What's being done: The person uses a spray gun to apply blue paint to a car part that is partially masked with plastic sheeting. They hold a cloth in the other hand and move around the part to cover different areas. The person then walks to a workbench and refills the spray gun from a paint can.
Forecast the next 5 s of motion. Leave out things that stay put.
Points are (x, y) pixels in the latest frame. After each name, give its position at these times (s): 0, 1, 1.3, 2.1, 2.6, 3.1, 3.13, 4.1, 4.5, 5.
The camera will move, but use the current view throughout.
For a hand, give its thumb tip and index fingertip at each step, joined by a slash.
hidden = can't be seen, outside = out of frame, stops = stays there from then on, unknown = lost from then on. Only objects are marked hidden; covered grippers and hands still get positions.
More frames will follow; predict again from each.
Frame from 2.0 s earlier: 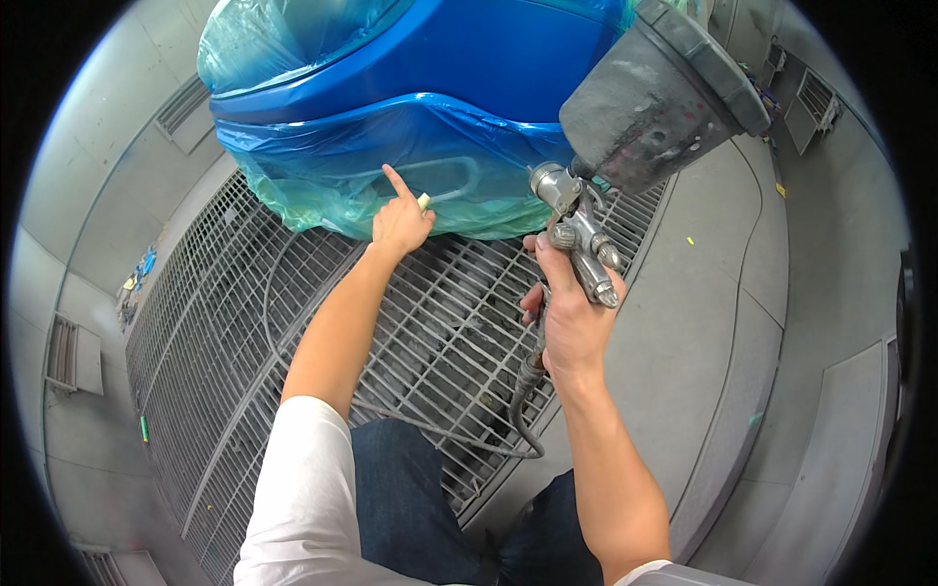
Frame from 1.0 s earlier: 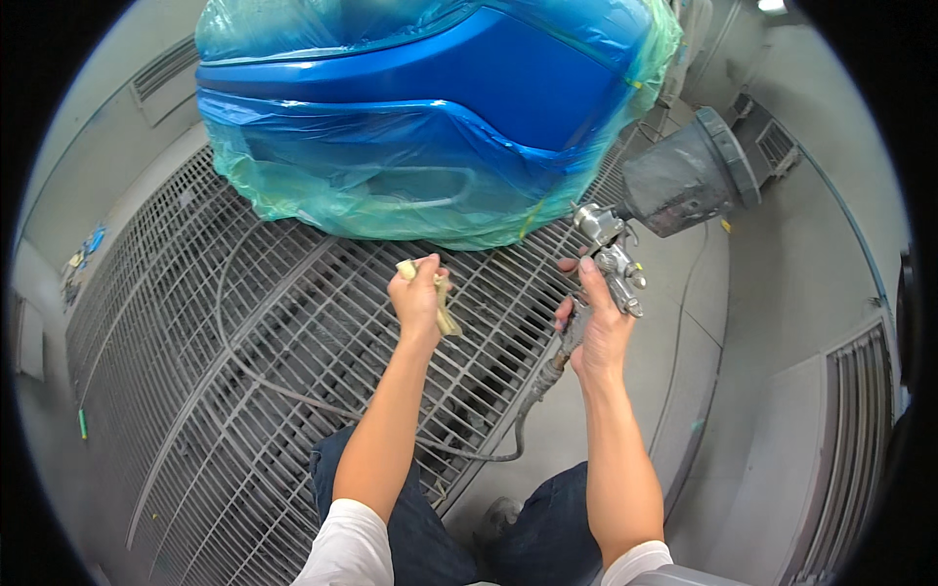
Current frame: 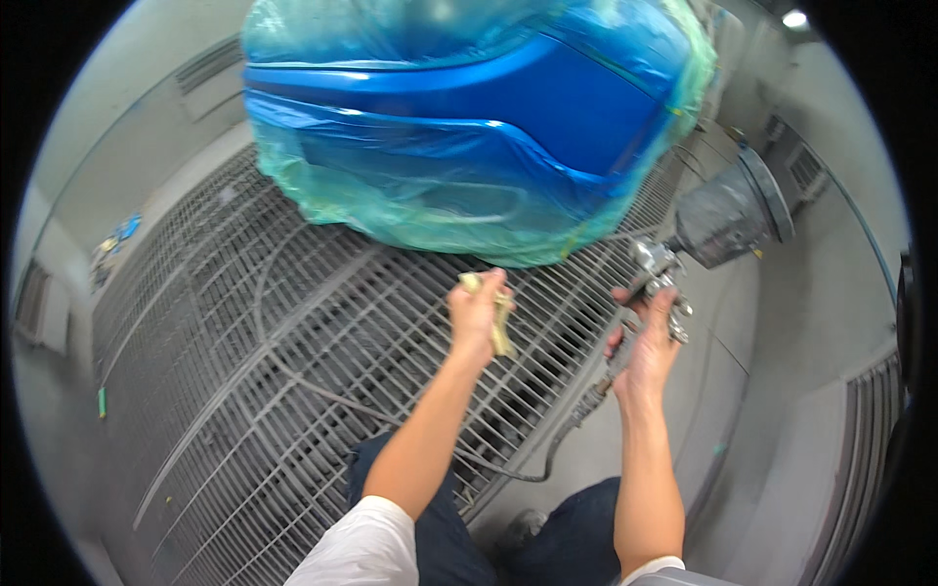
metal spray gun with gray paint cup: (679, 245) (686, 255) (686, 256) (675, 252) (669, 250) (667, 248) (667, 247) (662, 246) stops
folded yellow cloth: (497, 309) (508, 315) (505, 316) (509, 318) stops
left hand: (498, 270)/(499, 275) (514, 277)/(516, 280) (505, 273)/(516, 279) (511, 272)/(511, 289) (515, 273)/(515, 285) (514, 275)/(515, 286) stops
right hand: (672, 286)/(642, 285) (677, 292)/(646, 288) (678, 291)/(643, 289) (667, 285)/(633, 285) (661, 283)/(627, 286) (658, 283)/(625, 285) (657, 282)/(625, 285) (654, 281)/(618, 290) unknown

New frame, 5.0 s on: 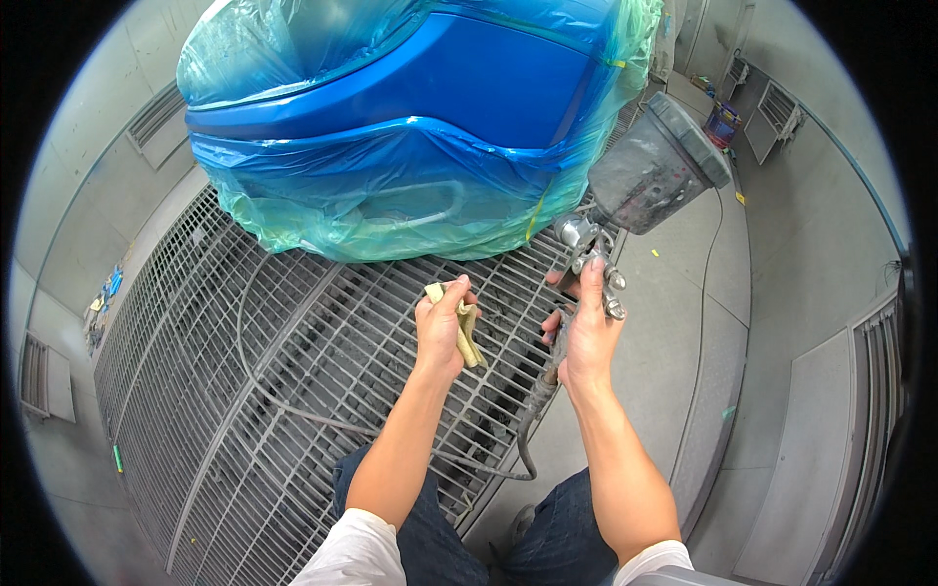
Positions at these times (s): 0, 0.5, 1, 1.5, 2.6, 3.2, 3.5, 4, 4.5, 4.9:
metal spray gun with gray paint cup: (602, 215) (607, 216) (611, 216) (609, 215) (604, 216) (598, 218) (587, 216) (559, 218) (562, 219) (572, 218)
folded yellow cloth: (465, 322) (480, 324) (479, 322) (479, 322) (484, 318) (487, 314) (475, 310) (459, 307) (462, 311) (474, 314)
left hand: (464, 278)/(464, 288) (494, 282)/(490, 288) (477, 272)/(487, 287) (477, 272)/(485, 287) (477, 272)/(486, 287) (480, 272)/(491, 286) (466, 268)/(480, 281) (443, 260)/(459, 274) (450, 262)/(466, 275) (463, 265)/(477, 279)
right hand: (597, 260)/(568, 268) (601, 259)/(568, 271) (604, 260)/(570, 272) (602, 260)/(570, 273) (598, 258)/(566, 271) (593, 258)/(567, 266) (583, 259)/(560, 266) (554, 263)/(534, 273) (563, 266)/(542, 280) (569, 264)/(545, 283)

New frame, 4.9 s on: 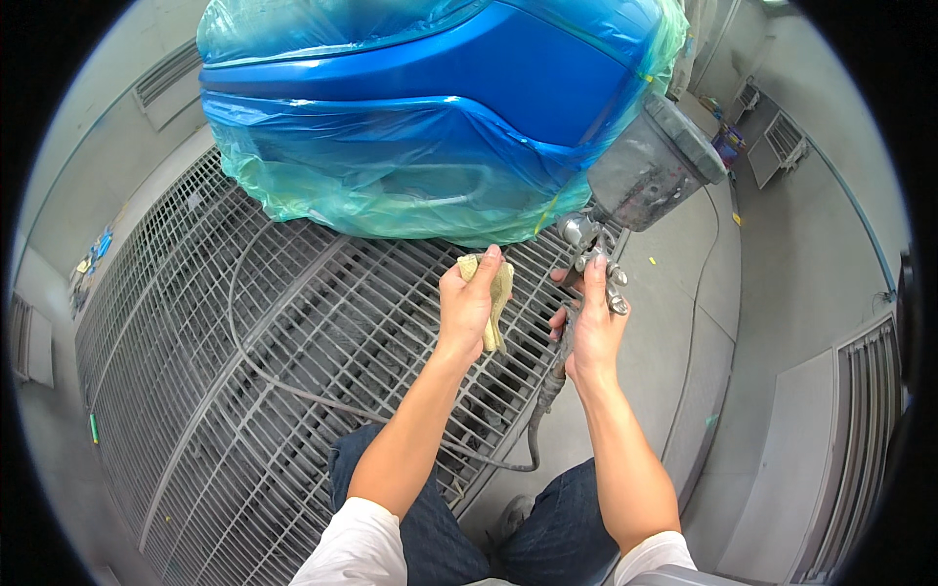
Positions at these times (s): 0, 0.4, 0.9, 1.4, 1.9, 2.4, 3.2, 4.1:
left hand: (494, 247)/(503, 263) (497, 249)/(505, 264) (496, 249)/(503, 263) (496, 251)/(504, 265) (495, 249)/(502, 264) (496, 250)/(503, 265) (509, 255)/(510, 269) (531, 269)/(514, 265)
right hand: (601, 256)/(571, 273) (601, 256)/(572, 272) (596, 255)/(571, 266) (596, 257)/(571, 265) (603, 253)/(573, 268) (605, 252)/(575, 268) (599, 255)/(575, 271) (556, 268)/(562, 278)

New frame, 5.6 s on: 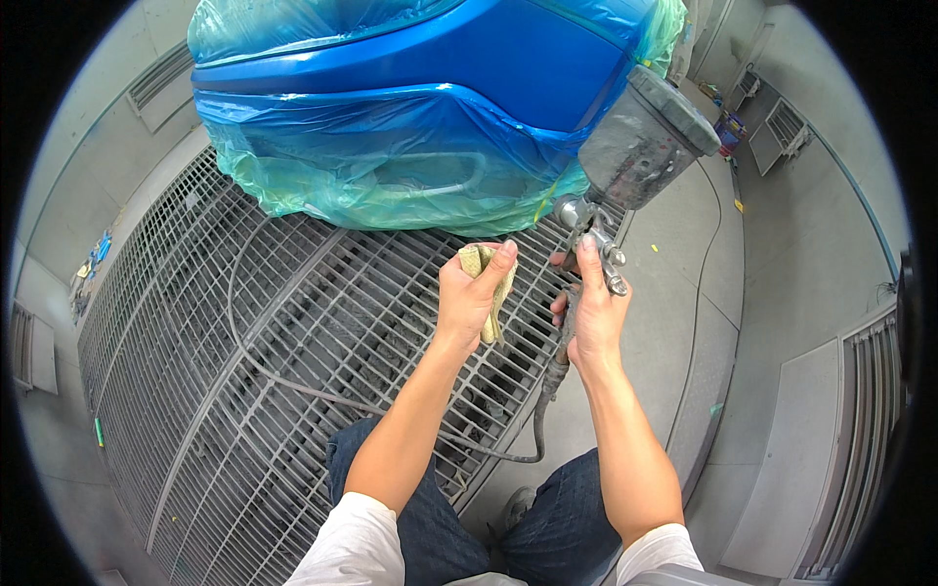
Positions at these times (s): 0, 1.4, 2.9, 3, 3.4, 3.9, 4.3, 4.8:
metal spray gun with gray paint cup: (599, 193) (605, 196) (604, 195) (603, 195) (607, 196) (626, 199) (636, 200) (634, 200)
right hand: (588, 239)/(570, 252) (601, 238)/(575, 256) (598, 237)/(573, 256) (598, 237)/(573, 256) (602, 235)/(574, 255) (624, 234)/(592, 245) (633, 235)/(600, 245) (632, 236)/(596, 244)

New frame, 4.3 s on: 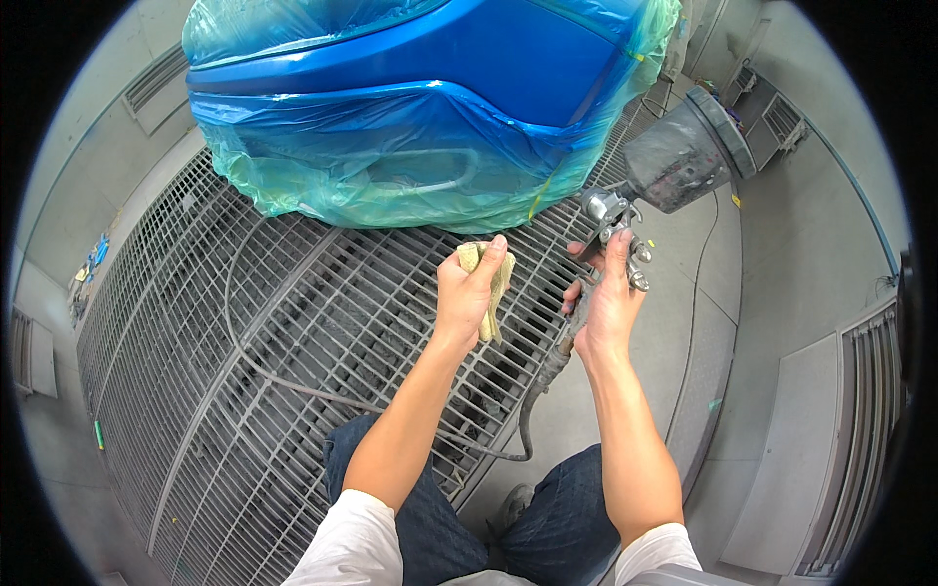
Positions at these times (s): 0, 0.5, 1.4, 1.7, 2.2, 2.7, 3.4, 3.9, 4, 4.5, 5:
metal spray gun with gray paint cup: (629, 195) (627, 195) (629, 195) (628, 195) (625, 194) (624, 195) (619, 194) (605, 192) (601, 190) (581, 192) (577, 194)
folded yellow cloth: (498, 286) (501, 288) (498, 286) (497, 287) (491, 267) (497, 265) (488, 255) (476, 254) (468, 250) (446, 243) (450, 256)
left hand: (500, 237)/(501, 258) (505, 239)/(505, 259) (495, 235)/(506, 254) (477, 231)/(506, 257) (440, 231)/(478, 239) (440, 229)/(480, 238) (478, 239)/(479, 234) (455, 240)/(459, 233) (449, 238)/(454, 231) (415, 230)/(430, 224) (445, 244)/(446, 234)
right hand: (626, 230)/(593, 240) (625, 231)/(589, 240) (626, 232)/(592, 239) (624, 231)/(591, 238) (621, 229)/(589, 238) (619, 230)/(587, 239) (616, 229)/(586, 241) (601, 227)/(573, 240) (596, 226)/(569, 239) (577, 235)/(553, 247) (577, 245)/(551, 257)

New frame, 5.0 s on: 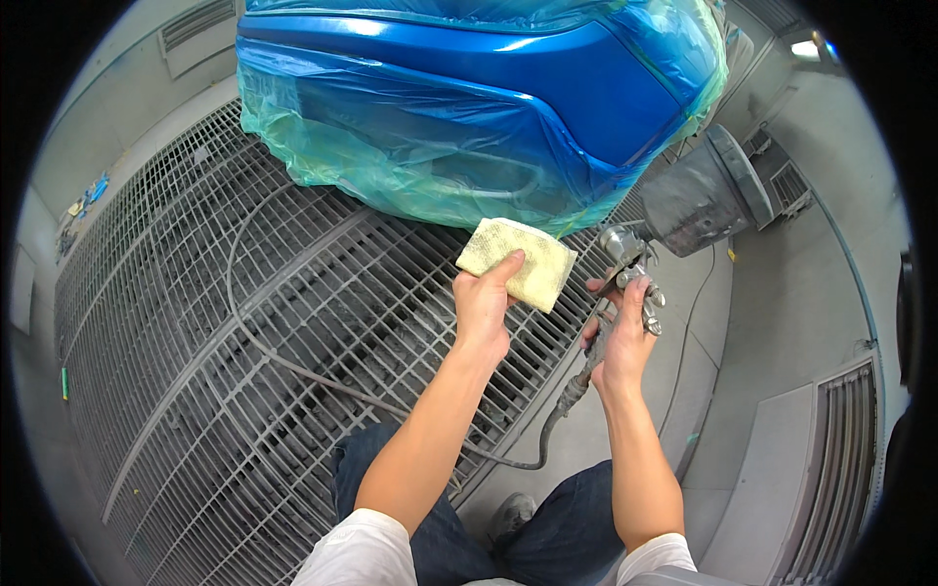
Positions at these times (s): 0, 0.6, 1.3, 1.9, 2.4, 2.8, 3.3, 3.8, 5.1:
metal spray gun with gray paint cup: (648, 234) (665, 245) (677, 247) (666, 243) (667, 243) (672, 244) stops
folded yellow cloth: (519, 264) (527, 266) (533, 270) (541, 278) (543, 278) (549, 292) (528, 296) (532, 293) (540, 291)
left hand: (520, 252)/(515, 243) (525, 253)/(519, 243) (527, 259)/(524, 249) (542, 266)/(536, 254) (541, 284)/(545, 267) (544, 289)/(553, 276) (525, 268)/(541, 274) (522, 263)/(538, 268) (529, 262)/(541, 262)
right hand: (643, 277)/(611, 282) (662, 287)/(627, 290) (675, 287)/(636, 287) (664, 283)/(624, 288) (665, 283)/(628, 287) (670, 281)/(633, 284) stops

